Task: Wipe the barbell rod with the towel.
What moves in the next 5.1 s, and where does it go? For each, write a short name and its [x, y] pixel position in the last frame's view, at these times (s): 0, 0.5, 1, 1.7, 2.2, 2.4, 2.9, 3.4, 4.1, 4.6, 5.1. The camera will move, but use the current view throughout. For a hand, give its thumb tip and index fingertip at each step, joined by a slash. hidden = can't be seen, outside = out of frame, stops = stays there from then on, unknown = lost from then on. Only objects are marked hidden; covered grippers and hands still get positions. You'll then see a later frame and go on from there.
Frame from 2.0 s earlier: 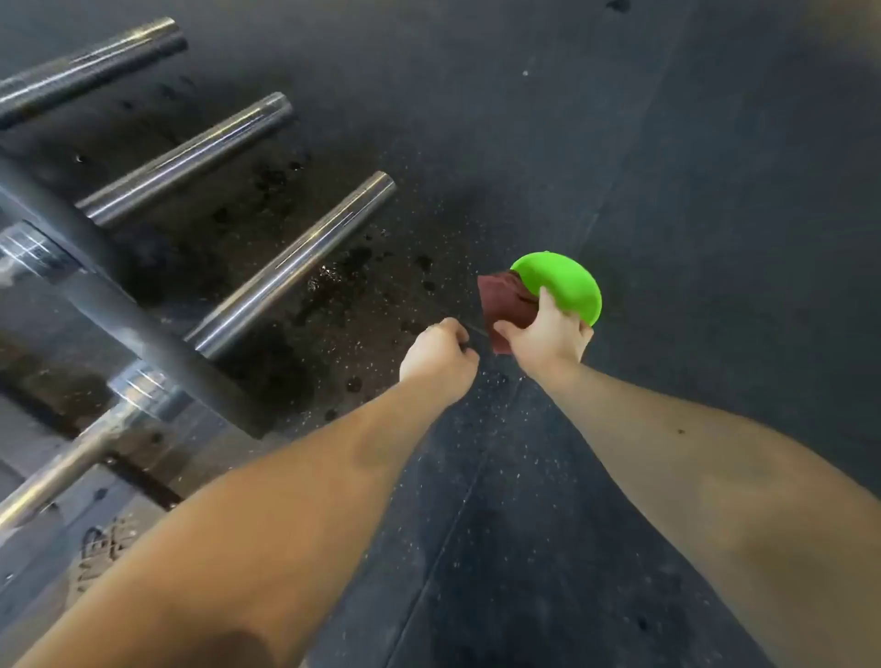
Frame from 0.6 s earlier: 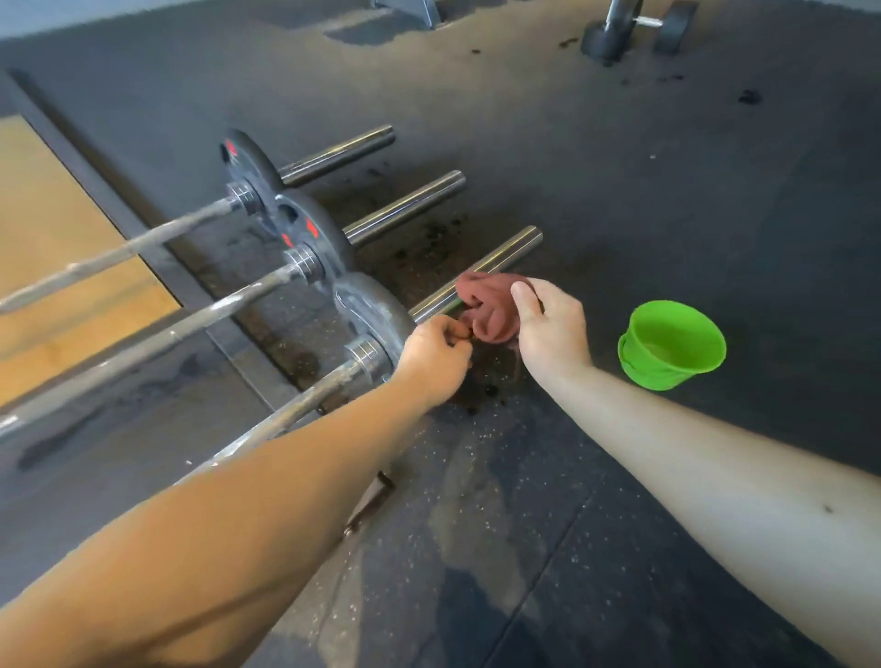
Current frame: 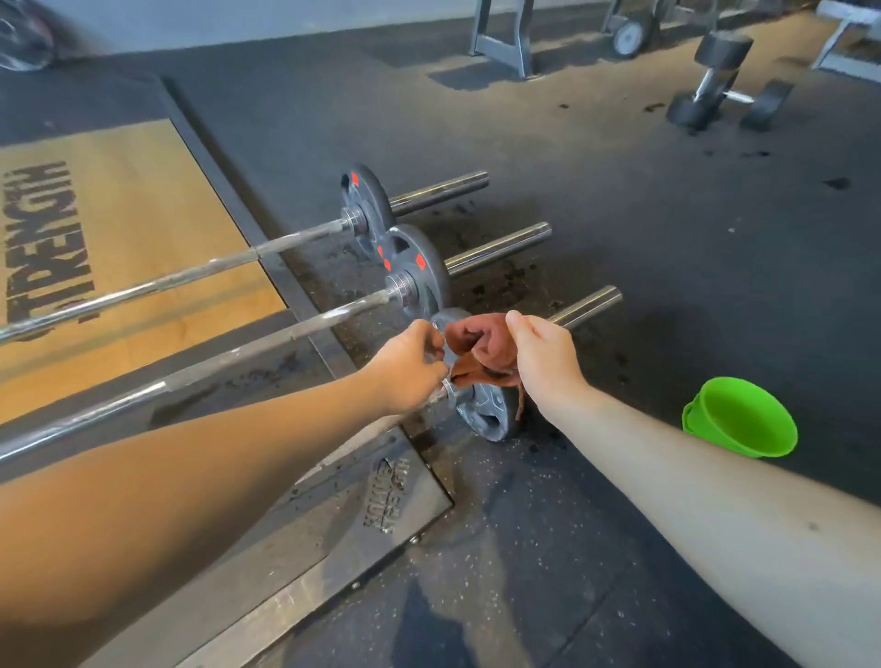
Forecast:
reddish-brown towel: [482, 350] [481, 325] [514, 327] [565, 279] [559, 279] [568, 297] [526, 299] [522, 324] [528, 327] [587, 294] [589, 292]
left hand: [442, 368]/[441, 351] [458, 326]/[453, 322] [513, 284]/[491, 294] [550, 310]/[546, 308] [471, 287]/[467, 282] [504, 332]/[479, 305] [500, 344]/[469, 309] [497, 343]/[465, 318] [498, 340]/[463, 302] stops
right hand: [516, 310]/[494, 332] [487, 270]/[470, 299] [515, 318]/[512, 320] [582, 272]/[562, 264] [593, 242]/[574, 250] [587, 256]/[574, 263] [528, 281]/[514, 282] [499, 360]/[489, 327] [511, 358]/[494, 322] [567, 312]/[561, 288] [582, 302]/[567, 298]

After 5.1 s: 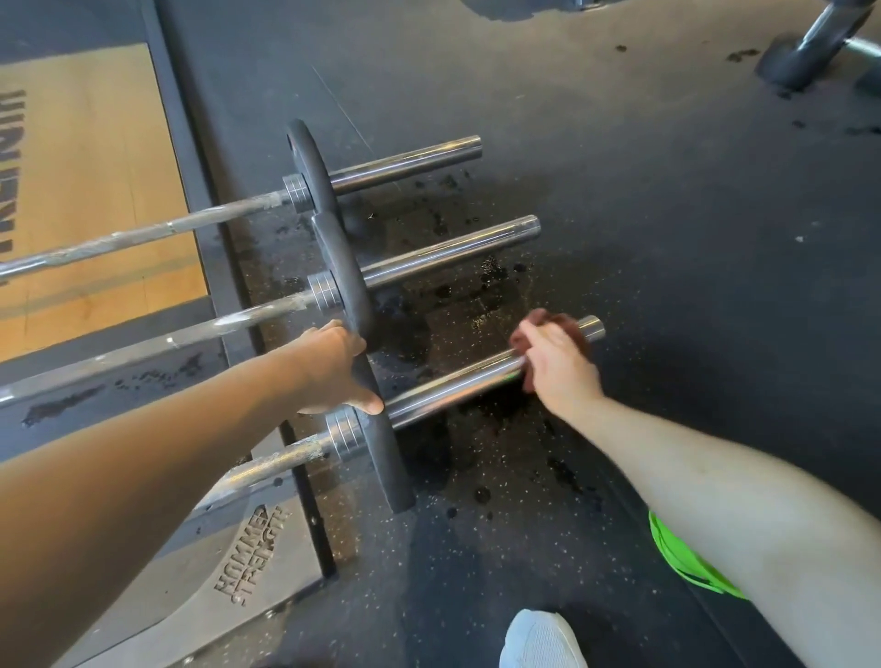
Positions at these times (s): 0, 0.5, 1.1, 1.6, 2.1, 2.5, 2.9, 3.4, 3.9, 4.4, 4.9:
reddish-brown towel: [548, 335] [456, 368] [456, 370] [519, 347] [585, 328] [425, 383] [576, 323] [409, 389] [470, 370] [505, 351] [453, 374]
left hand: [385, 407]/[364, 337] [384, 406]/[362, 337] [386, 409]/[364, 340] [383, 410]/[364, 341] [393, 407]/[371, 337] [382, 411]/[362, 341] [394, 407]/[372, 336] [385, 405]/[361, 335] [383, 475]/[348, 397] [366, 459]/[344, 406] [370, 472]/[345, 406]
right hand: [536, 347]/[519, 338] [439, 393]/[423, 363] [438, 404]/[421, 365] [491, 376]/[478, 350] [567, 339]/[567, 312] [415, 421]/[388, 380] [578, 349]/[569, 310] [426, 393]/[408, 376] [458, 401]/[445, 376] [489, 371]/[493, 333] [434, 401]/[424, 366]

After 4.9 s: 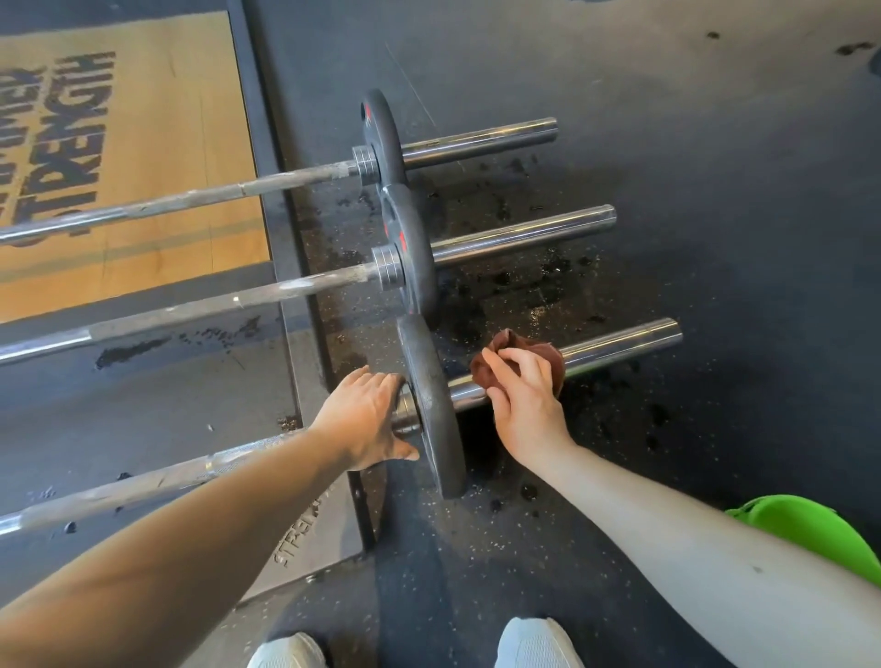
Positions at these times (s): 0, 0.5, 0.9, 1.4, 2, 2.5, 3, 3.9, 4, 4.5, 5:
reddish-brown towel: [518, 362] [516, 368] [582, 350] [560, 355] [570, 353] [510, 373] [538, 363] [526, 369] [497, 375] [559, 358] [634, 339]
left hand: [422, 453]/[400, 383] [417, 444]/[400, 383] [416, 450]/[401, 373] [409, 442]/[402, 390] [411, 441]/[406, 385] [411, 442]/[407, 387] [411, 437]/[405, 384] [409, 444]/[402, 379] [408, 443]/[404, 384] [410, 440]/[405, 388] [414, 451]/[401, 376]
right hand: [494, 389]/[487, 351] [492, 375]/[493, 342] [583, 388]/[568, 330] [573, 400]/[539, 348] [586, 401]/[548, 352] [528, 413]/[492, 379] [530, 397]/[514, 353] [519, 414]/[503, 366] [491, 425]/[471, 379] [546, 404]/[527, 341] [629, 377]/[616, 326]

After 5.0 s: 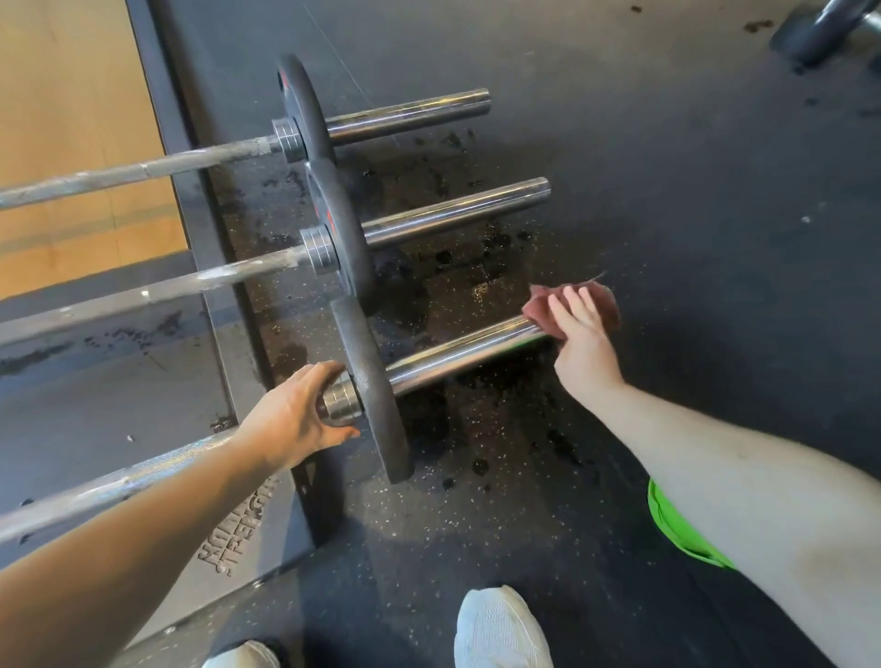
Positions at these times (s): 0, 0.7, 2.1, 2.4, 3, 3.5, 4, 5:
reddish-brown towel: [570, 309] [536, 310] [438, 351] [562, 307] [455, 346] [536, 311] [582, 301] [579, 300]
left hand: [358, 440]/[339, 364] [355, 422]/[340, 359] [355, 429]/[344, 378] [356, 421]/[341, 382] [349, 434]/[335, 364] [350, 426]/[340, 382] [357, 435]/[340, 366] [357, 429]/[341, 365]
right hand: [567, 346]/[553, 296] [522, 329]/[517, 300] [418, 381]/[398, 358] [557, 325]/[547, 305] [461, 367]/[445, 356] [522, 327]/[510, 309] [568, 322]/[551, 294] [571, 320]/[564, 290]

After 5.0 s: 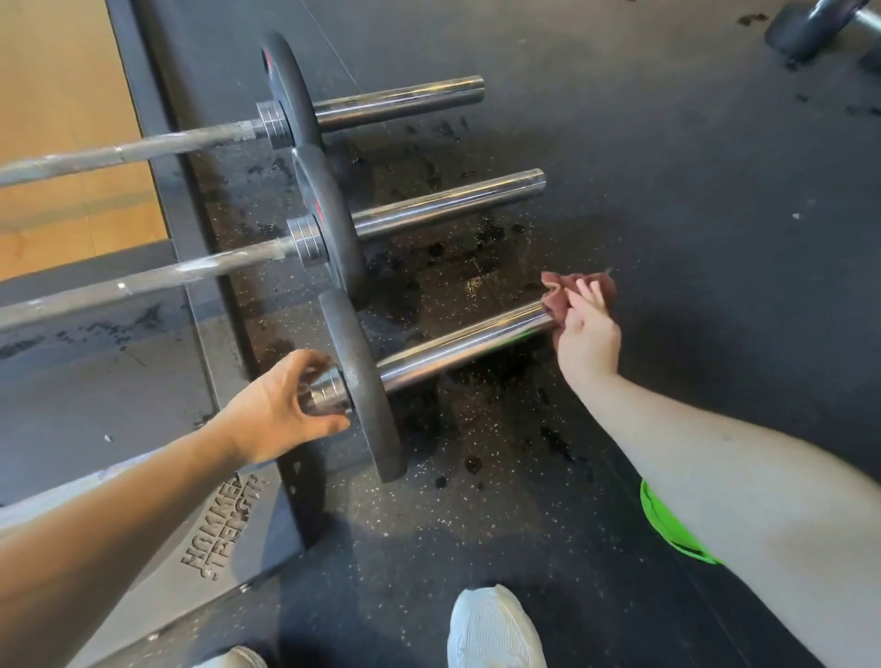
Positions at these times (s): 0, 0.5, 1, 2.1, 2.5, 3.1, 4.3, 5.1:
reddish-brown towel: [575, 296] [430, 353] [465, 338] hidden hidden hidden [525, 322] [350, 400]
gray weight plate: [362, 384] [362, 384] [362, 384] [346, 401] [346, 399] [345, 396] [462, 389] [432, 383]
steel barbell: [329, 391] [329, 387] [329, 388] [329, 400] [327, 398] [323, 393] [329, 418] [331, 419]
left hand: [348, 429]/[331, 362] [347, 427]/[337, 364] [348, 422]/[333, 378] [339, 433]/[328, 365] [340, 429]/[330, 371] [337, 429]/[333, 377] [335, 460]/[333, 404] [337, 454]/[322, 399]
right hand: [567, 317]/[560, 286] [426, 388]/[407, 365] [456, 367]/[441, 337] [334, 400]/[372, 366] [338, 387]/[363, 372] [332, 398]/[340, 312] [505, 331]/[532, 258] [355, 376]/[341, 346]

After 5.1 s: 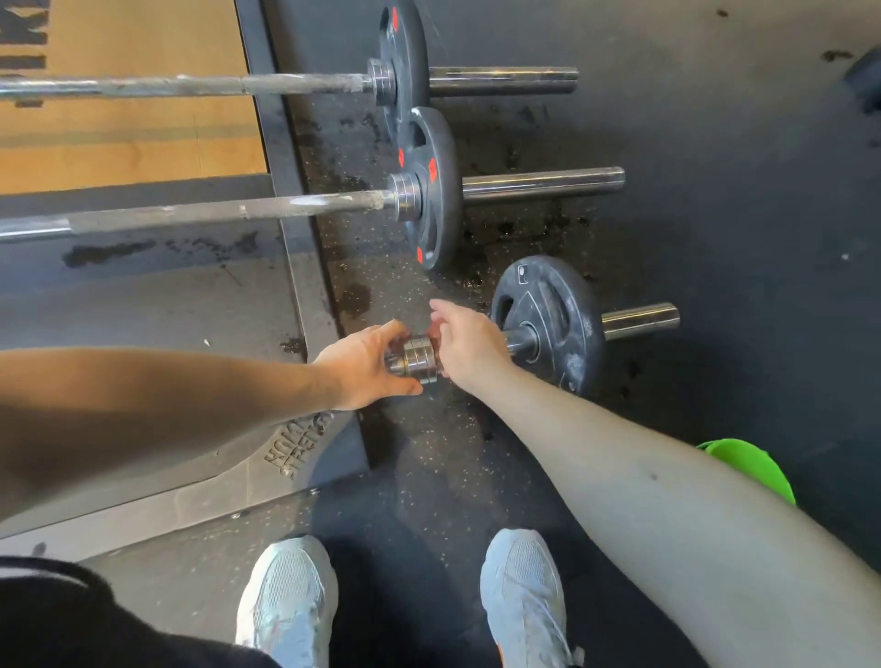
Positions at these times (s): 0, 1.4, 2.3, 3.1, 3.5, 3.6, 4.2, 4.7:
reddish-brown towel: [438, 344] [431, 389] [433, 330] [437, 346] [433, 328] [435, 330] [434, 331] [448, 351]
right hand: [448, 323]/[436, 296] [442, 383]/[440, 368] [442, 327]/[426, 322] [450, 350]/[439, 338] [443, 323]/[433, 313] [444, 328]/[436, 316] [447, 328]/[438, 316] [466, 355]/[459, 340]

